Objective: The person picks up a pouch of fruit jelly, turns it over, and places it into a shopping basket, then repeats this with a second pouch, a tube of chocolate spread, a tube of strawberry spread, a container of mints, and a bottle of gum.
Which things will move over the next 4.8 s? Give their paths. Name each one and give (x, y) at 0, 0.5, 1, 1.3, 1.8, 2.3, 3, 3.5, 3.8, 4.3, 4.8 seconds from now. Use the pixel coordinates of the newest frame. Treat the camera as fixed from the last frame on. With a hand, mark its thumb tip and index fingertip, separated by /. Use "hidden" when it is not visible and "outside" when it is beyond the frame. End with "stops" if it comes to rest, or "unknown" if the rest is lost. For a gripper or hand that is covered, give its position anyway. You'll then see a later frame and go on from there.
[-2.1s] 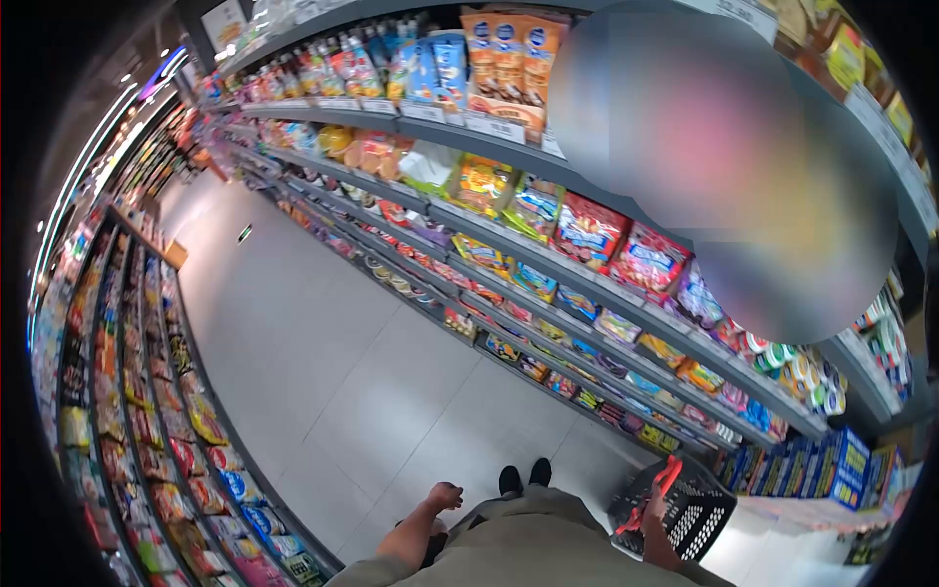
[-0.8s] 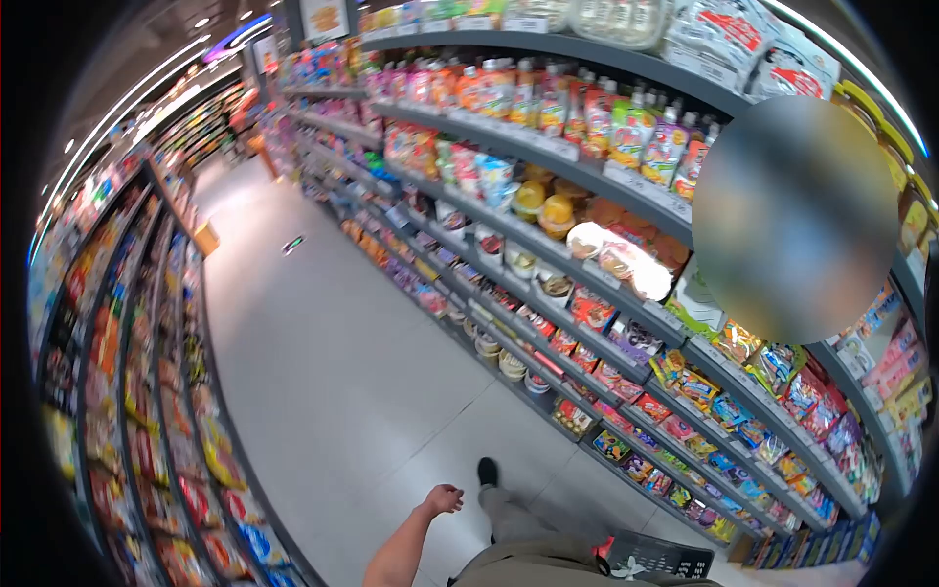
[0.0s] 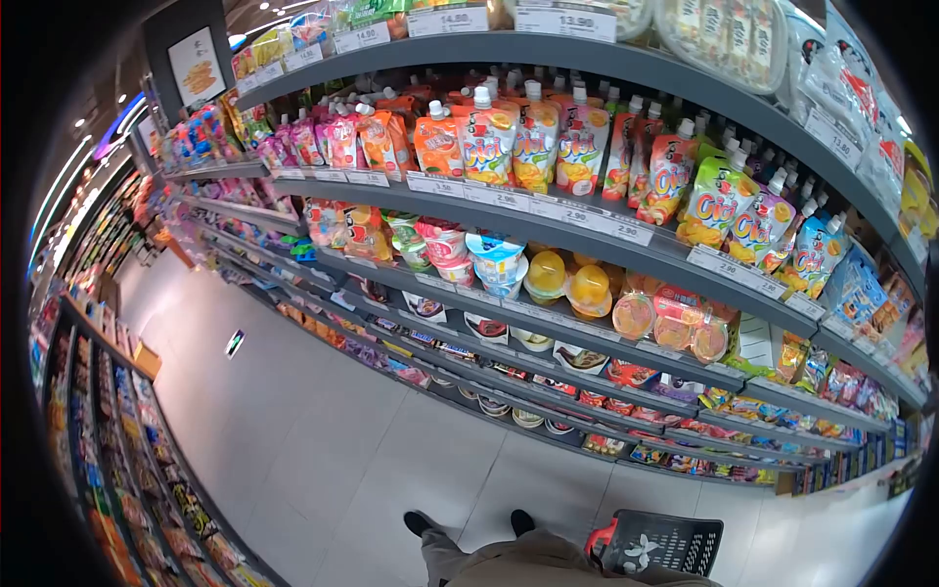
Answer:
black shopping basket with red handle: (657, 546) (564, 547) (481, 496) (460, 461) (421, 469) (369, 442) (376, 454) (378, 452) (385, 457) (315, 416) (265, 383)
left hand: (418, 584)/(415, 580) (323, 478)/(325, 483) (318, 437)/(321, 440) (277, 420)/(282, 426) (305, 351)/(307, 357) (285, 369)/(283, 374) (278, 416)/(280, 422) (263, 416)/(266, 420) (247, 427)/(249, 431) (250, 401)/(255, 409) (245, 401)/(249, 414)
right hand: (591, 566)/(597, 578) (495, 552)/(503, 565) (411, 472)/(421, 486) (388, 440)/(396, 453) (370, 445)/(371, 458) (332, 442)/(330, 455) (319, 474)/(333, 484) (334, 497)/(352, 507) (353, 525)/(369, 521) (280, 450)/(296, 458) (241, 422)/(249, 426)

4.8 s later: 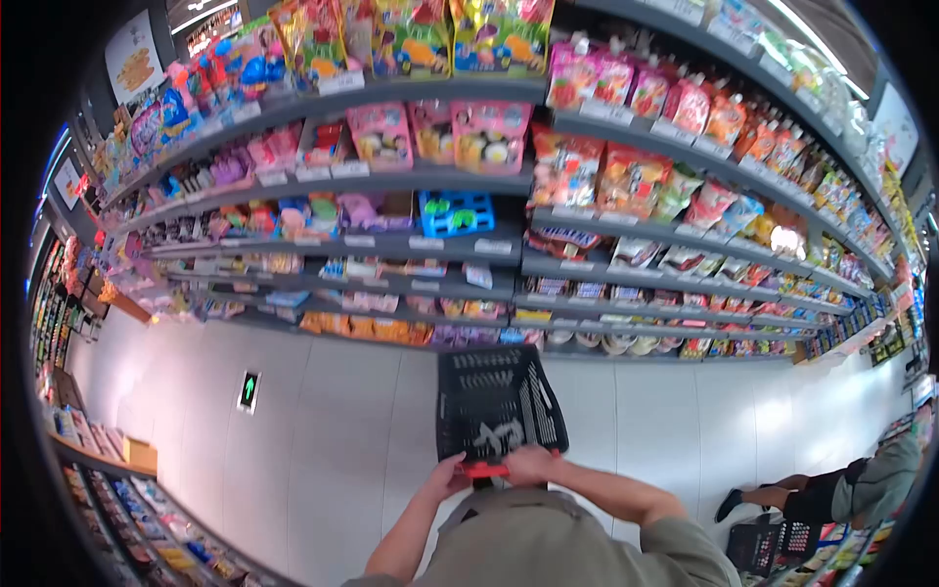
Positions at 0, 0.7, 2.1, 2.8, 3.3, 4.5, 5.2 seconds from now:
black shopping basket with red handle: (497, 408) (415, 408) (462, 393) stops
magenta grape jelly pouch: (572, 78) (572, 78) (572, 78) (572, 78) (572, 78) (572, 79) (617, 148)
left hand: (461, 451)/(469, 464) (476, 442)/(467, 448) (476, 296)/(478, 299) (477, 299)/(479, 301) (489, 310)/(492, 313) (481, 365)/(494, 371) (555, 208)/(557, 199)
right hand: (512, 475)/(515, 472) (486, 423)/(482, 421) (633, 443)/(632, 446) (630, 387)/(627, 393) (645, 370)/(643, 377) (586, 69)/(588, 60) (637, 128)/(633, 121)

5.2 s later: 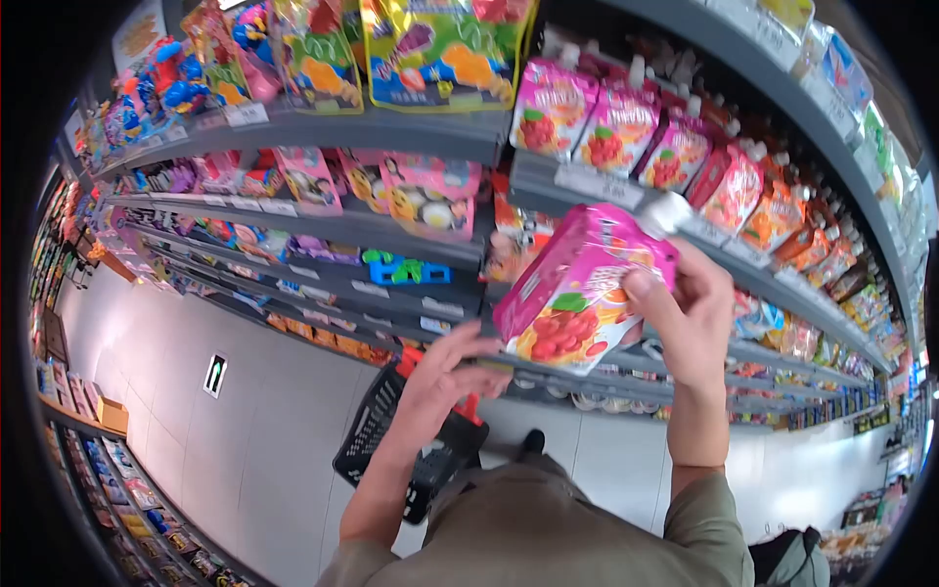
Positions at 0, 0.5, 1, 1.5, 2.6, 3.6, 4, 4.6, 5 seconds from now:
magenta grape jelly pouch: (584, 289) (608, 381) (641, 418) (569, 430) (424, 463) (406, 446) (425, 416) hidden hidden
left hand: (459, 372)/(479, 338) (601, 434)/(593, 383) (654, 466)/(640, 429) (576, 480)/(562, 444) (417, 475)/(462, 504) (393, 471)/(383, 469) (409, 497)/(409, 498) (395, 461)/(396, 457) (428, 402)/(433, 401)
right hand: (626, 277)/(626, 250) (649, 360)/(640, 361) (686, 399)/(673, 399) (599, 414)/(588, 414) (404, 437)/(415, 444) (407, 436)/(411, 436) (413, 415)/(421, 418) (406, 438)/(408, 439) (471, 468)/(474, 464)

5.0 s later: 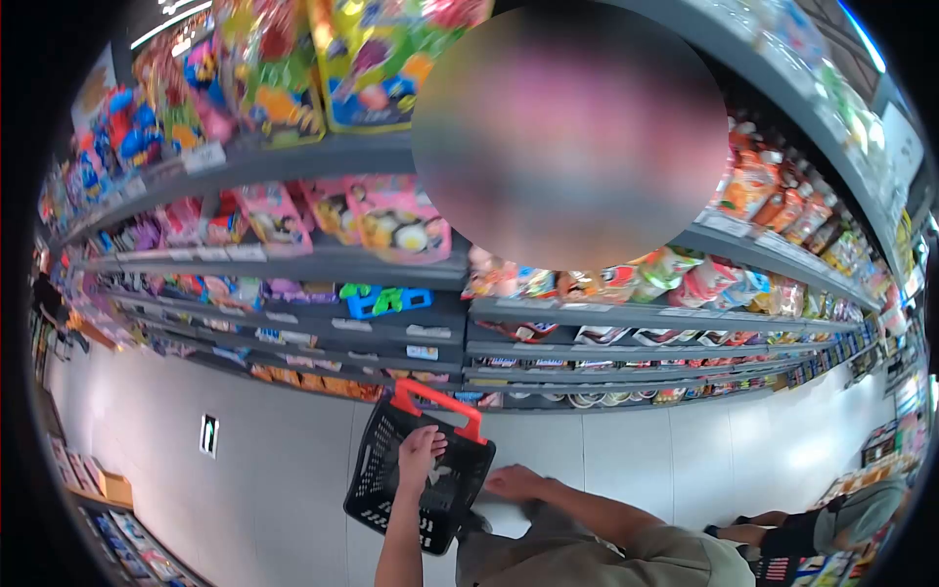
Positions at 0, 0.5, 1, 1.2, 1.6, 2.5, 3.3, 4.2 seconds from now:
black shopping basket with red handle: (420, 470) (424, 471) (421, 472) (434, 469) (459, 457) (467, 458) stops
orange fruit jelly pouch: (748, 185) (748, 185) (748, 185) (748, 185) (748, 185) (748, 185) (786, 198) (701, 383)
left hand: (431, 431)/(436, 429) (464, 402)/(467, 409) (492, 428)/(487, 443) (522, 437)/(513, 450) (559, 425)/(554, 441) (552, 441)/(556, 449) (615, 432)/(618, 439) (708, 422)/(684, 390)
right hand: (487, 489)/(489, 485) (617, 478)/(611, 476) (642, 449)/(637, 445) (657, 427)/(649, 422) (676, 402)/(666, 394) (793, 285)/(793, 257) (818, 206)/(817, 187) (749, 338)/(723, 338)

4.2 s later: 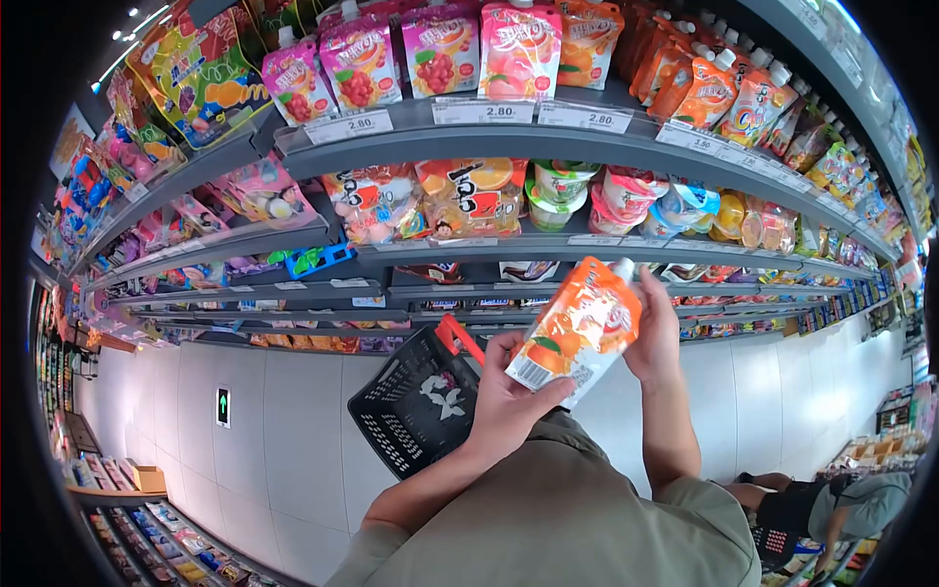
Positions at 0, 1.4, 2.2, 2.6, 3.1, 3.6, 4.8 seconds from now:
orange fruit jelly pouch: (578, 330) (668, 380) (643, 396) (516, 452) (452, 406) (458, 395) hidden
left hand: (564, 385)/(532, 340) (682, 402)/(714, 427) (650, 412)/(686, 436) (493, 444)/(526, 470) (409, 511)/(424, 515) (441, 554)/(451, 557) (454, 379)/(456, 378)
right hand: (645, 272)/(601, 271) (716, 339)/(695, 347) (679, 365)/(665, 367) (537, 451)/(523, 427) (448, 404)/(460, 398) (455, 396)/(460, 391) (530, 438)/(530, 435)

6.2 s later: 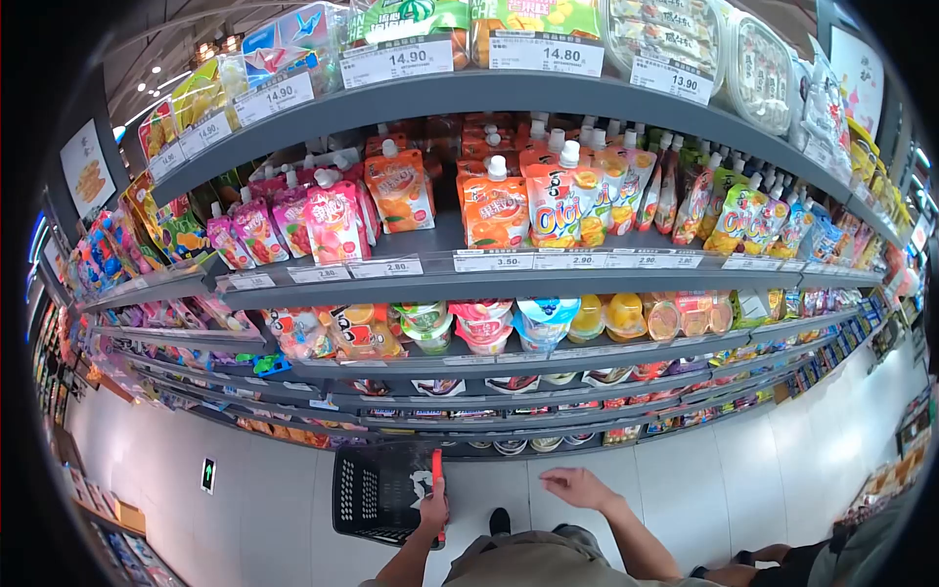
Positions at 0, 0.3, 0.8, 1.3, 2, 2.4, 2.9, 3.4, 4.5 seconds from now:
black shopping basket with red handle: (389, 492) (408, 496) (448, 505) stops
red-orange Cici jelly pouch: (565, 204) (565, 204) (565, 204) (561, 205) (599, 347) (571, 430) (596, 443) (599, 444) (554, 512)
left hand: (440, 480)/(444, 505) (462, 479)/(471, 504) (509, 486)/(511, 511) (495, 495)/(491, 506) (545, 430)/(547, 411) (566, 431)/(599, 445) (600, 448)/(625, 478) (601, 447)/(624, 484) (516, 554)/(503, 554)
right hand: (547, 485)/(545, 477) (567, 470)/(560, 460) (669, 425)/(652, 404) (583, 195)/(581, 181) (627, 343)/(622, 341) (628, 403)/(621, 373) (624, 406)/(611, 428) (628, 408)/(614, 429) (562, 504)/(569, 506)

